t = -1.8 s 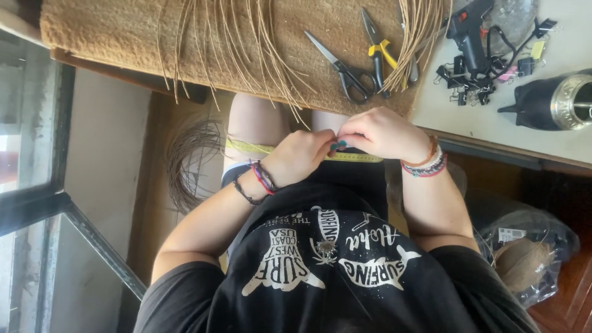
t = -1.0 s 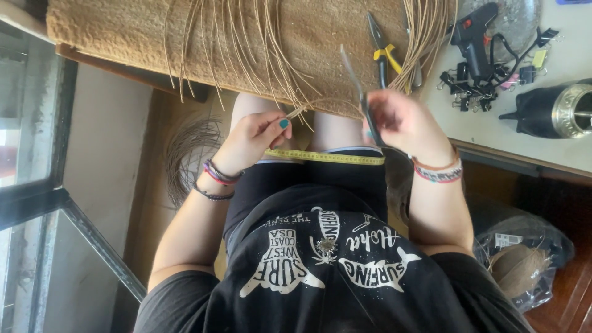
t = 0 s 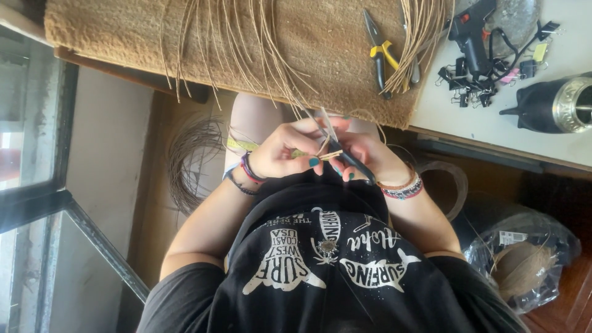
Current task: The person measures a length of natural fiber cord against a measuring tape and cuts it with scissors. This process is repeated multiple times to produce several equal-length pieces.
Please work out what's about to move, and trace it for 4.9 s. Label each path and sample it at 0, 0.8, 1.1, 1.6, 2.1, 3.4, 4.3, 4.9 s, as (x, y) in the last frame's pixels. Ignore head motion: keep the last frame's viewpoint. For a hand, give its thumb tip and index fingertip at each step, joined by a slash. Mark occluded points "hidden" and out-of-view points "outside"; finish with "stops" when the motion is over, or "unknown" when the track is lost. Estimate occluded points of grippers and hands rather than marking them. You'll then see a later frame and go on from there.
black-handled scissors: (339, 148) (347, 66) stops
bundle of natural fiber cord: (314, 157) (302, 146) (295, 96) (314, 100) (341, 115) (336, 119) (301, 102) (313, 128)
left hand: (317, 161)/(320, 171) (298, 149)/(303, 165) (294, 102)/(309, 111) (314, 104)/(327, 108) (341, 122)/(348, 134) (335, 124)/(345, 128) (299, 90)/(316, 103) (283, 120)/(293, 77)
right hand: (334, 181)/(331, 161) (364, 74)/(360, 67) (348, 112)/(340, 124) (333, 114)/(324, 110) (343, 108)/(341, 83) (366, 109)/(352, 94) (336, 134)/(326, 135) (349, 133)/(343, 146)

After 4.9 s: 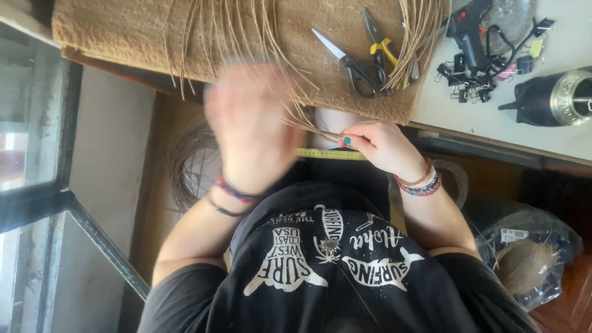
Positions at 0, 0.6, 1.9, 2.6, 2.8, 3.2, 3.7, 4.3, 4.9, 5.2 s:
black-handled scissors: (351, 64) (351, 64) (351, 64) (351, 64) (351, 64) (347, 70) (357, 130) (335, 126) (332, 142) (348, 89)
bundle of natural fiber cord: (313, 130) (274, 126) (333, 143) (322, 148) (328, 149) (302, 129) (278, 114) (307, 130) (305, 143) (298, 133)
left hand: (282, 122)/(292, 79) (219, 132)/(233, 128) (334, 153)/(330, 144) (312, 157)/(313, 150) (328, 156)/(327, 150) (296, 134)/(302, 149) (278, 121)/(285, 129) (305, 134)/(309, 141) (303, 151)/(304, 167) (297, 141)/(304, 156)
right hand: (348, 135)/(342, 147) (388, 139)/(377, 139) (351, 145)/(334, 138) (351, 141)/(341, 140) (342, 145)/(333, 143) (360, 95)/(364, 67) (361, 161)/(352, 133) (331, 157)/(329, 143) (333, 171)/(330, 159) (347, 133)/(347, 97)

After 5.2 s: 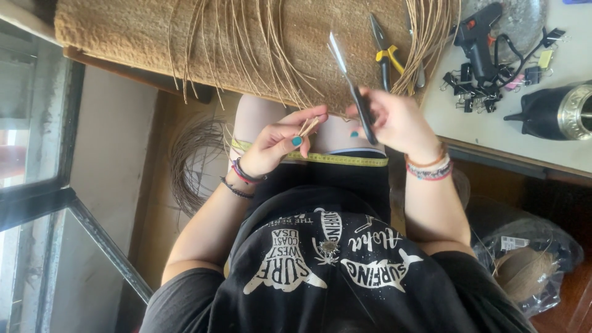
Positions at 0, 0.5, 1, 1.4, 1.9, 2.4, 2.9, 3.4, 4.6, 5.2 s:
black-handled scissors: (354, 91) (339, 59) stops
bundle of natural fiber cord: (302, 134) (298, 136) (318, 103) (320, 106) (342, 123) (342, 124) (343, 123) (342, 125) (324, 107) (323, 128)
left hand: (300, 142)/(307, 157) (297, 144)/(304, 163) (318, 104)/(335, 100) (320, 111)/(334, 125) (340, 131)/(350, 136) (342, 129)/(353, 135) (343, 128)/(351, 132) (344, 128)/(352, 135) (317, 87)/(332, 97) (232, 85)/(130, 76)
right hand: (352, 134)/(352, 98) (349, 95)/(335, 96) (329, 122)/(322, 121) (354, 115)/(347, 100) (347, 115)/(346, 86) (348, 115)/(347, 88) (347, 117)/(346, 90) (347, 117)/(342, 95) (331, 123)/(323, 137) (353, 132)/(352, 134)

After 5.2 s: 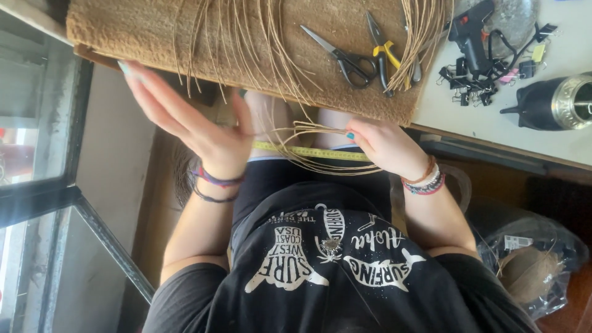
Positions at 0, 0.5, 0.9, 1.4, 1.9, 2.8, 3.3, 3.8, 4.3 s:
black-handled scissors: (341, 58) (341, 58) (341, 58) (341, 58) (341, 58) (341, 58) (341, 64) (338, 137) (331, 125)
bundle of natural fiber cord: (324, 130) (328, 133) (290, 133) (320, 135) (320, 148) (326, 133) (285, 120) (285, 114) (300, 125)
left hand: (236, 88)/(141, 78) (317, 137)/(317, 137) (242, 132)/(236, 133) (297, 137)/(301, 137) (322, 167)/(328, 130) (321, 144)/(325, 135) (280, 127)/(287, 136) (280, 122)/(286, 120) (294, 133)/(299, 133)
right hand: (353, 134)/(352, 137) (353, 133)/(340, 129) (374, 137)/(356, 129) (373, 135)/(350, 124) (337, 145)/(318, 135) (341, 119)/(334, 111) (358, 83)/(361, 68) (344, 173)/(343, 163) (323, 158)/(323, 138)

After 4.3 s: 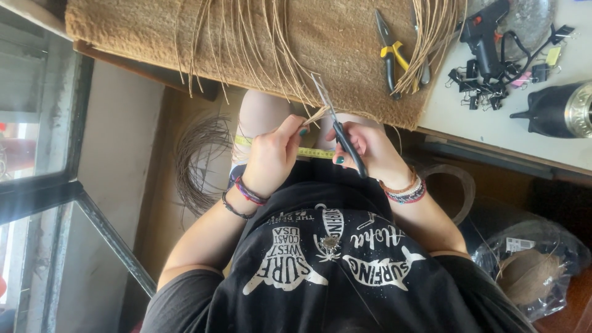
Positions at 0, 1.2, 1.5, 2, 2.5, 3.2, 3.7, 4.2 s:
black-handled scissors: (339, 130) (365, 50) (352, 46) stops
bundle of natural fiber cord: (305, 123) (308, 129) (286, 125) (300, 92) (303, 96) (300, 130) (329, 135) (289, 137)
left hand: (299, 132)/(304, 132) (303, 136)/(309, 153) (285, 129)/(292, 152) (297, 95)/(313, 85) (295, 80)/(314, 84) (215, 68)/(170, 40) (320, 139)/(320, 132) (241, 137)/(237, 134)
right hand: (328, 158)/(329, 137) (370, 74)/(379, 54) (347, 102)/(328, 100) (322, 118)/(315, 122) (313, 121)/(304, 129) (352, 138)/(360, 147) (356, 136)/(339, 131) (374, 141)/(356, 133)

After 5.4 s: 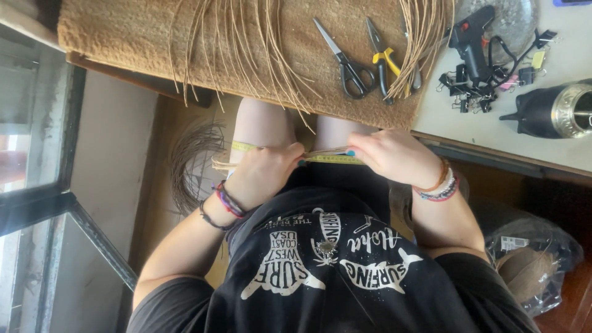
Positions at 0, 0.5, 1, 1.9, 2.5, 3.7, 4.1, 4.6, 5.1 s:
black-handled scissors: (344, 62) (344, 62) (357, 75) (329, 140) (356, 62) (346, 56) stops
bundle of natural fiber cord: (308, 154) (297, 127) (271, 116) (304, 145) (300, 139) (315, 101) (283, 109) (318, 139) (291, 142)
left hand: (295, 162)/(296, 157) (295, 134)/(293, 140) (269, 124)/(272, 132) (303, 150)/(306, 168) (297, 145)/(301, 164) (314, 102)/(330, 108) (236, 73)/(250, 69) (321, 152)/(325, 111) (256, 138)/(272, 129)
right hand: (358, 151)/(346, 147) (358, 78)/(355, 66) (358, 112)/(361, 86) (330, 172)/(331, 166) (371, 82)/(376, 61) (316, 115)/(306, 108) (333, 139)/(329, 153) (325, 138)/(320, 139) (391, 142)/(370, 134)

